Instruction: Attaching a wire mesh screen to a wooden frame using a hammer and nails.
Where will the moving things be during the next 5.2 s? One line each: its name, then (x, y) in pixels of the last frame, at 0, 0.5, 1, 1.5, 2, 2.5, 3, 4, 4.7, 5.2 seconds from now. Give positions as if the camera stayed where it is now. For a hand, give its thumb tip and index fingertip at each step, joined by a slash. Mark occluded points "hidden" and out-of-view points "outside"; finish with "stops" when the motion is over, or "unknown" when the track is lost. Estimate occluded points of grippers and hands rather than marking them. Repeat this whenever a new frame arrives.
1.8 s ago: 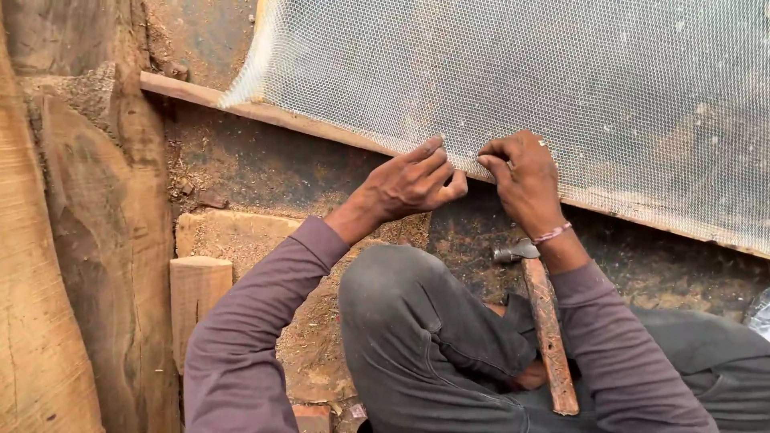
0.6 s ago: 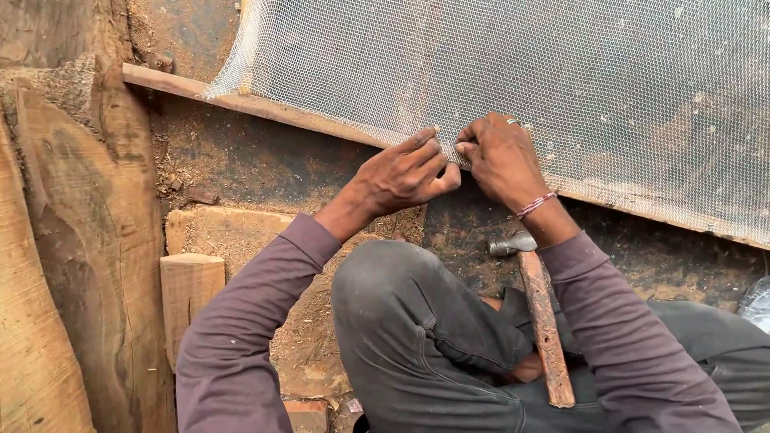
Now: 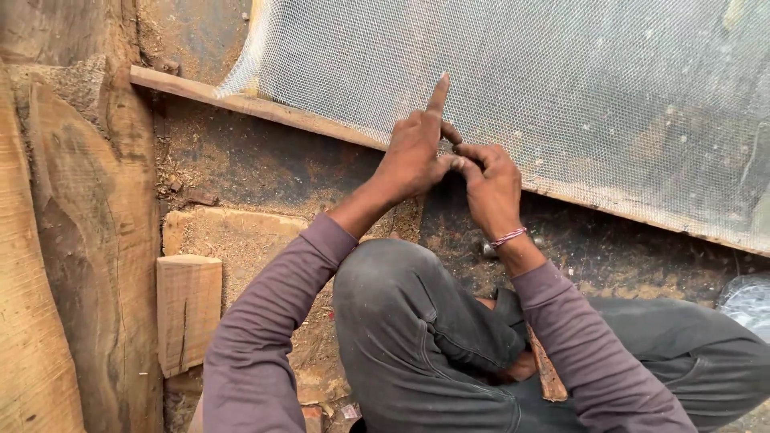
hammer with wooden handle: (538, 343) (538, 343) (538, 343) (538, 343) (538, 343) (538, 343) (535, 324) (475, 247) (488, 240) (448, 248)
left hand: (461, 162)/(440, 77) (452, 157)/(431, 83) (455, 159)/(432, 91) (455, 157)/(449, 93) (438, 155)/(470, 101) (437, 150)/(466, 123) (448, 160)/(456, 140) (443, 161)/(450, 139) (440, 159)/(446, 133) (432, 161)/(435, 137)
right hand: (459, 159)/(461, 150) (454, 170)/(452, 156) (458, 188)/(454, 159) (451, 182)/(467, 152) (460, 169)/(462, 160) (459, 175)/(470, 177) (506, 308)/(538, 282) (480, 249)/(513, 205) (491, 242)/(524, 196) (477, 241)/(505, 193)

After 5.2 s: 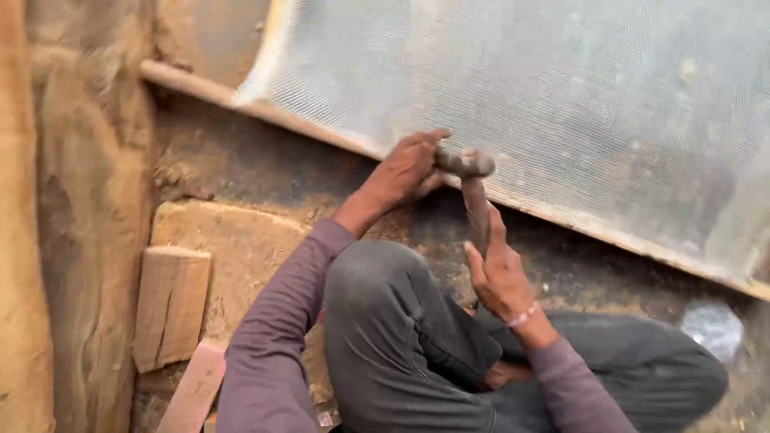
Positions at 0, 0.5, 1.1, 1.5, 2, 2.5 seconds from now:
hammer with wooden handle: (478, 214) (525, 231) (489, 212) (494, 215) (544, 216) (467, 218)
left hand: (437, 171)/(443, 148) (418, 183)/(423, 166) (414, 186)/(418, 167) stops
right hand: (476, 248)/(504, 204) (498, 257)/(535, 217) (478, 243)/(509, 201) (477, 245)/(507, 202) (503, 247)/(533, 207) (473, 244)/(500, 203)

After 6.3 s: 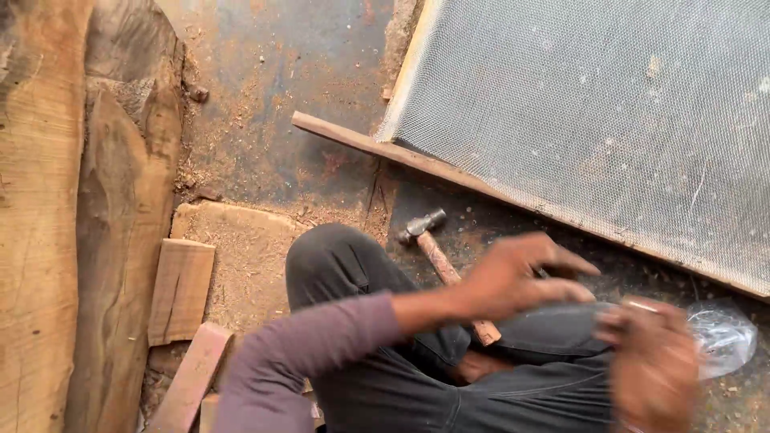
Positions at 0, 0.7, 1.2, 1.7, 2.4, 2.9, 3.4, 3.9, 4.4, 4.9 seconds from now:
hammer with wooden handle: (445, 269) (445, 269) (445, 269) (445, 269) (445, 269) (445, 269) (458, 268) (567, 303) (563, 251) (546, 234)
left hand: (581, 300)/(585, 278) (527, 161)/(527, 145) (530, 167)/(533, 166) (518, 172)/(522, 174) (501, 171)/(504, 179) (507, 187)/(514, 181) (512, 185)/(529, 175) (498, 175)/(518, 157) (491, 184)/(515, 160) (486, 183)/(511, 156)
right hand: (685, 333)/(655, 315) (529, 211)/(543, 197) (532, 196)/(532, 197) (532, 199)/(533, 199) (537, 199)/(532, 204) (536, 201)/(530, 203) (458, 298)/(475, 257) (568, 330)/(552, 300) (561, 269)/(550, 243) (547, 245)/(533, 225)

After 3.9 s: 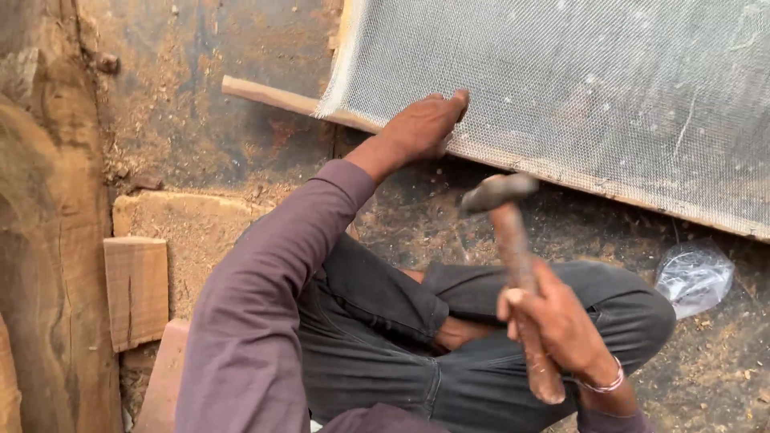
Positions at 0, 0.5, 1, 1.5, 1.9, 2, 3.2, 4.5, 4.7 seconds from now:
hammer with wooden handle: (515, 259) (509, 204) (490, 187) (496, 187) (521, 178) (530, 169) (512, 166) (494, 175) (454, 196)
left hand: (442, 124)/(462, 100) (436, 135)/(458, 104) (431, 134)/(455, 100) (432, 134)/(446, 106) (428, 142)/(444, 95) (427, 145)/(437, 100) (383, 139)/(364, 142) (374, 135)/(380, 129) (375, 125)/(385, 115)
right hand: (512, 289)/(501, 256) (503, 227)/(495, 197) (487, 202)/(476, 179) (493, 203)/(482, 185) (511, 200)/(502, 176) (512, 196)/(508, 170) (487, 198)/(490, 175) (479, 205)/(478, 170) (452, 215)/(458, 181)

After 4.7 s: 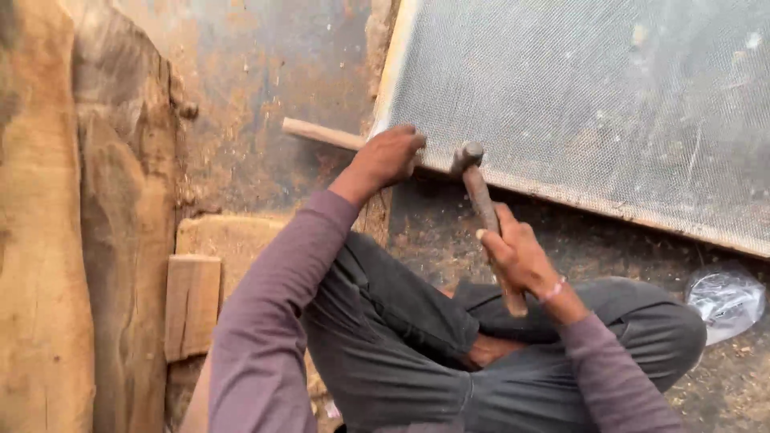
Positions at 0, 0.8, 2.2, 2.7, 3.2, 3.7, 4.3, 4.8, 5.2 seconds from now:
hammer with wooden handle: (486, 214) (499, 266) (501, 279) stops
small metal nail: hidden hidden hidden (441, 195) hidden hidden (463, 157) (477, 144) (501, 142)
left hand: (411, 157)/(420, 149) (403, 154)/(411, 132) (445, 173)/(442, 153) (434, 209)/(432, 198) (425, 157)/(426, 154) (436, 152)/(440, 136) (462, 157)/(472, 86) (411, 137)/(365, 108) (412, 131)/(374, 136)
right hand: (482, 235)/(487, 206) (481, 290)/(492, 276) (677, 230)/(683, 227) (455, 197)/(448, 188) (524, 286)/(526, 281) (623, 411)/outside (464, 162)/(466, 149) (484, 140)/(490, 136) (503, 133)/(514, 129)

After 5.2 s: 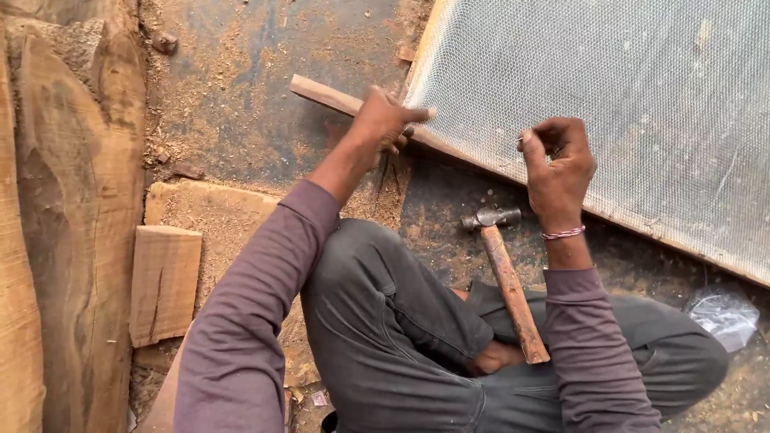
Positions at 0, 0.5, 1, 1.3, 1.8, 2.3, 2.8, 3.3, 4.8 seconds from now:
small metal nail: (522, 140) (487, 145) (490, 145) (498, 133) (467, 134) (461, 133) (461, 134) (475, 135) hidden
left hand: (427, 106)/(381, 102) (443, 126)/(413, 101) (439, 124)/(414, 94) (430, 125)/(413, 91) (426, 129)/(413, 89) (429, 128)/(412, 86) (430, 132)/(417, 58) (470, 140)/(467, 132) (466, 120)/(465, 118)
right hand: (527, 131)/(540, 129) (491, 147)/(495, 144) (494, 147)/(496, 146) (501, 134)/(504, 131) (467, 136)/(473, 134) (462, 138)/(468, 137) (458, 138)/(470, 137) (492, 153)/(478, 135) (482, 151)/(489, 155)

